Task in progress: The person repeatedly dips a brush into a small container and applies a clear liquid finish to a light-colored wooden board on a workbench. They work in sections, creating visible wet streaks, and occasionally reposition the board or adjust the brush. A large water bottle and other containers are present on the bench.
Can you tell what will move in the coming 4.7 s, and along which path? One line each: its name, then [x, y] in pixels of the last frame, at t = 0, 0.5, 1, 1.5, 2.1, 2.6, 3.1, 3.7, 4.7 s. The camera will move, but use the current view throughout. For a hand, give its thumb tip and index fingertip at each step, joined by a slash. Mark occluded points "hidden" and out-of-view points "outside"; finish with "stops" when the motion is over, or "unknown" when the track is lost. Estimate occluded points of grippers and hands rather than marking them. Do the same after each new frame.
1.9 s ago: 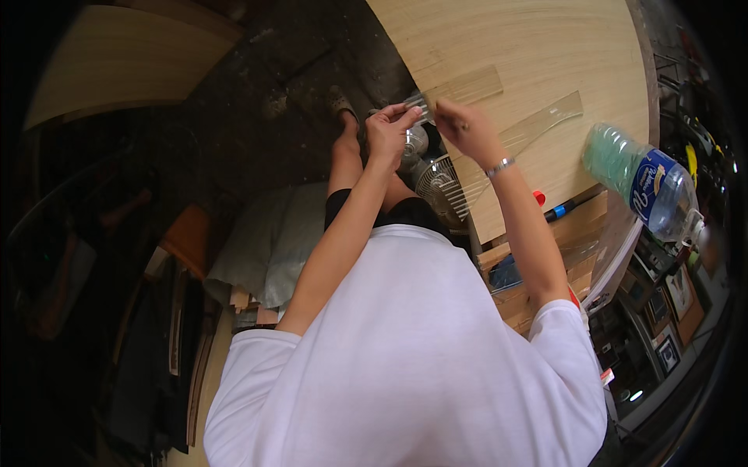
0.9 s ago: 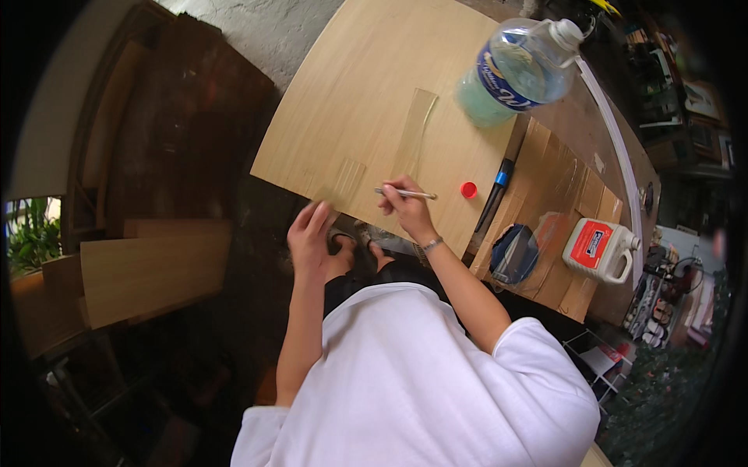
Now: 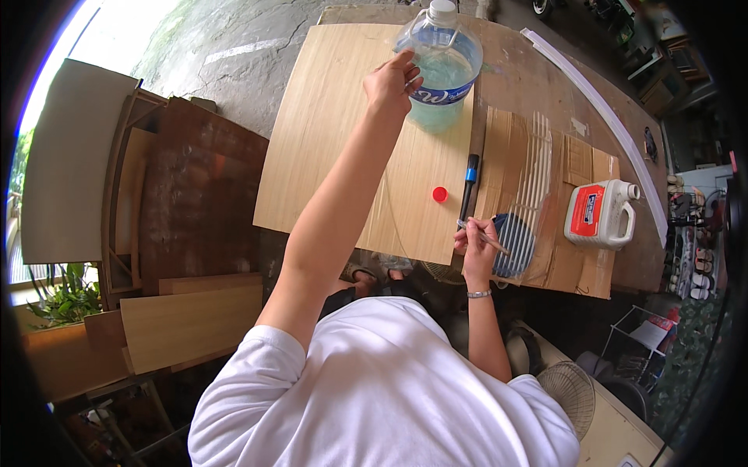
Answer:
pen-shaped glass cutter: [484, 238] [470, 233] [373, 210] [328, 212] [318, 216] [327, 209] stops
short clear glass strip: [334, 219] [334, 219] [334, 219] [330, 218] [331, 217] [335, 230] [335, 234] [341, 226] [340, 238]
left hand: [410, 52]/[409, 57] [340, 150]/[344, 146] [326, 247]/[326, 251] [326, 236]/[327, 236] [329, 233]/[329, 235] [331, 246]/[332, 247] [332, 257]/[333, 256] [340, 236]/[339, 239] [338, 255]/[340, 254]
right hand: [472, 222]/[469, 223] [456, 219]/[455, 221] [356, 213]/[358, 212] [319, 223]/[324, 221] [313, 228]/[314, 224] [318, 218]/[320, 218] [319, 216]/[322, 216] [322, 226]/[324, 221] [323, 220]/[324, 221]

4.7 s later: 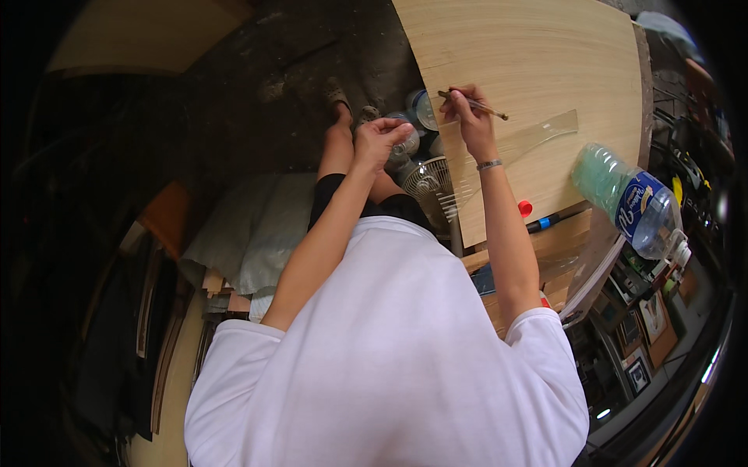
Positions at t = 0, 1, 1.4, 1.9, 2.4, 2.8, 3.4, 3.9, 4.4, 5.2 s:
pen-shaped glass cutter: [473, 104] [474, 136] [470, 106] [533, 193] [600, 224] [631, 236] [627, 255] [588, 276] [543, 249] [550, 233]
short clear glass strip: [432, 117] [442, 110] [436, 112] [497, 135] [639, 190] [638, 191] [641, 192] hidden hidden hidden
long tapered clear glass piece: [514, 145] [514, 145] [514, 145] [514, 145] [514, 145] [514, 145] [514, 145] [514, 145] [514, 145] [489, 129]
left hand: [410, 125]/[408, 123] [432, 113]/[427, 113] [429, 114]/[425, 114] [508, 127]/[500, 122] [646, 198]/[642, 194] [652, 196]/[647, 191] [654, 198]/[649, 194] [622, 162]/[615, 155] [411, 152]/[401, 149] [429, 141]/[428, 133]
right hand: [456, 93]/[452, 93] [454, 127]/[460, 126] [452, 107]/[458, 105] [522, 185]/[516, 180] [601, 227]/[590, 212] [631, 241]/[622, 225] [623, 261]/[618, 246] [585, 276]/[582, 265] [544, 228]/[547, 231] [556, 212]/[554, 206]

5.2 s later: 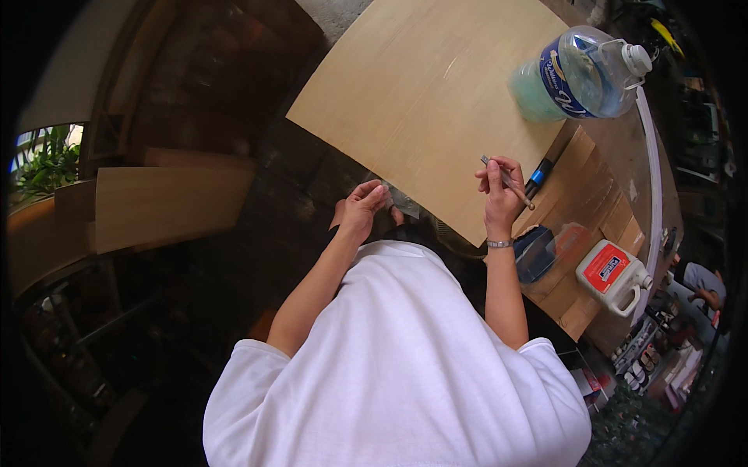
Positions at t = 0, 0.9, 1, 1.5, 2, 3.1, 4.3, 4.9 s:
pen-shaped glass cutter: [508, 182] [473, 233] [467, 248] [409, 324] [386, 323] [400, 144] [396, 127] [396, 138]
long tapered clear glass piece: [418, 146] [297, 80] [282, 63] [418, 51] [411, 103] [428, 101] [420, 112] [424, 108]
left hand: [380, 188]/[378, 183] [276, 65]/[282, 61] [284, 38]/[291, 35] [429, 26]/[434, 30] [483, 49]/[496, 32] [370, 166]/[370, 165] [360, 177]/[359, 176] [365, 171]/[363, 172]
right hand: [495, 162]/[493, 159] [467, 208]/[471, 208] [464, 222]/[468, 221] [415, 303]/[418, 302] [390, 304]/[395, 305] [382, 148]/[385, 147] [380, 131]/[381, 132] [379, 141]/[380, 139]

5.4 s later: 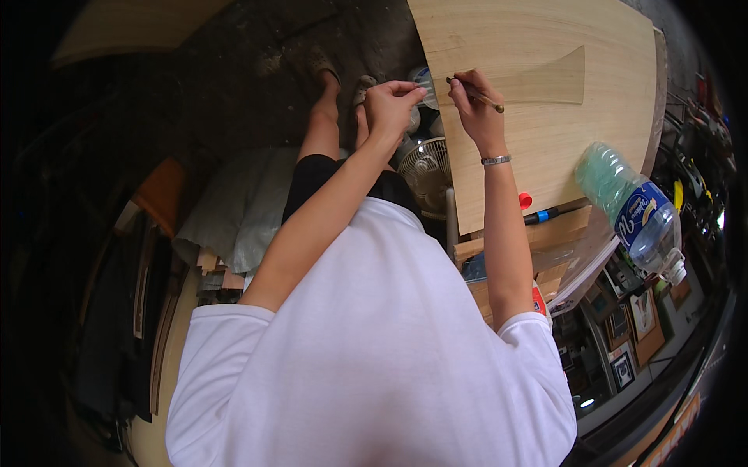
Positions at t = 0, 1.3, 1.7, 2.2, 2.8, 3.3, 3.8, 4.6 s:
pen-shaped glass cutter: [476, 95] [455, 124] [534, 104] [590, 104] [582, 107] [468, 91] [463, 92] [503, 95]
long tapered clear glass piece: [514, 85] [512, 86] [510, 87] [516, 85] [504, 78] [508, 82] [506, 85] [491, 87]
left hand: [424, 90]/[419, 86] [426, 92]/[422, 89] [413, 94]/[411, 91] [423, 89]/[420, 87] [412, 87]/[406, 83] [419, 91]/[416, 87] [422, 92]/[417, 89] [395, 105]/[394, 101]
right hand: [455, 81]/[459, 82] [444, 111]/[449, 112] [528, 85]/[526, 85] [588, 89]/[587, 92] [577, 86]/[573, 89] [449, 81]/[454, 81] [443, 83]/[449, 83] [488, 76]/[485, 75]

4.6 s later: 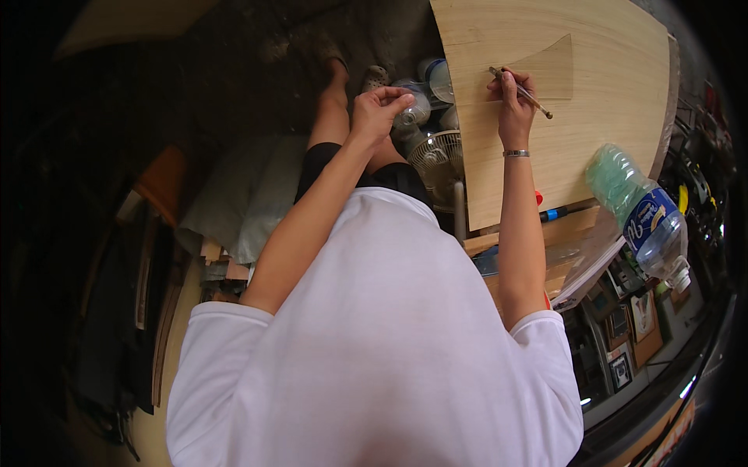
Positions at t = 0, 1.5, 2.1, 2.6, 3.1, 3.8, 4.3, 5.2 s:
pen-shaped glass cutter: [520, 92] [490, 130] [503, 97] [479, 89] [510, 97] [538, 204] [522, 253] [676, 259]
long tapered clear glass piece: [508, 84] [514, 81] [500, 83] [508, 82] [489, 82] [522, 99] stops
bunch of small glass offcuts: hidden hidden hidden hidden hidden [604, 178] [657, 236] hidden
left hand: [410, 97]/[408, 94] [437, 98]/[432, 93] [423, 99]/[419, 94] [441, 98]/[435, 93] [417, 107]/[413, 100] [609, 181]/[602, 165] [665, 239]/[662, 227] [515, 78]/[504, 72]
right hand: [506, 73]/[503, 71] [470, 115]/[473, 113] [481, 81]/[480, 79] [460, 85]/[469, 82] [494, 81]/[490, 80] [548, 193]/[533, 178] [533, 248]/[525, 233] [681, 255]/[677, 261]

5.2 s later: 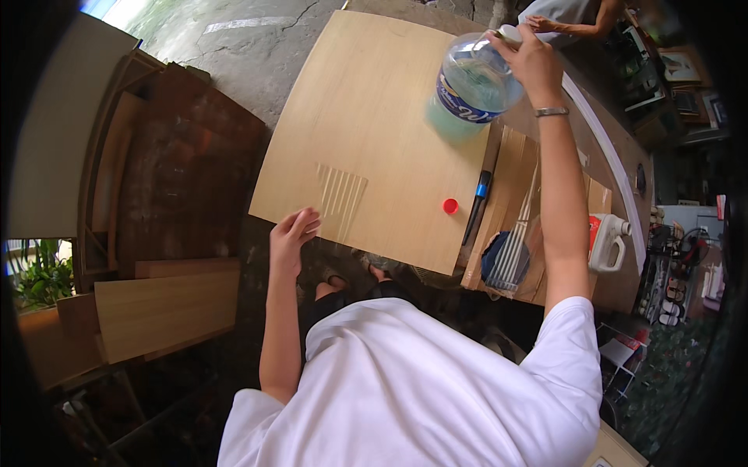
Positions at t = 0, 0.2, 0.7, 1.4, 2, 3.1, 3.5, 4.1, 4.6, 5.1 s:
pen-shaped glass cutter: [510, 42] [523, 33] [525, 37] [424, 273] [411, 207] [365, 159] [363, 169] [355, 208] [354, 289] [338, 272]
long tapered clear glass piece: [339, 202] [339, 202] [339, 202] [338, 206] [326, 188] [325, 187] [337, 189] [343, 192] [343, 192] [342, 199]
left hand: [302, 214]/[308, 212] [248, 252]/[253, 249] [252, 273]/[258, 270] [344, 250]/[345, 247] [335, 236]/[336, 235] [323, 199]/[324, 182] [328, 185]/[335, 174] [324, 186]/[335, 173] [314, 234]/[314, 227] [328, 240]/[328, 241]
right hand: [494, 39]/[520, 37] [510, 30]/[527, 29] [506, 31]/[527, 33] [415, 257]/[415, 251] [393, 198]/[394, 197] [352, 156]/[356, 164] [351, 165]/[356, 172] [342, 206]/[346, 210] [345, 279]/[349, 283] [333, 279]/[335, 276]

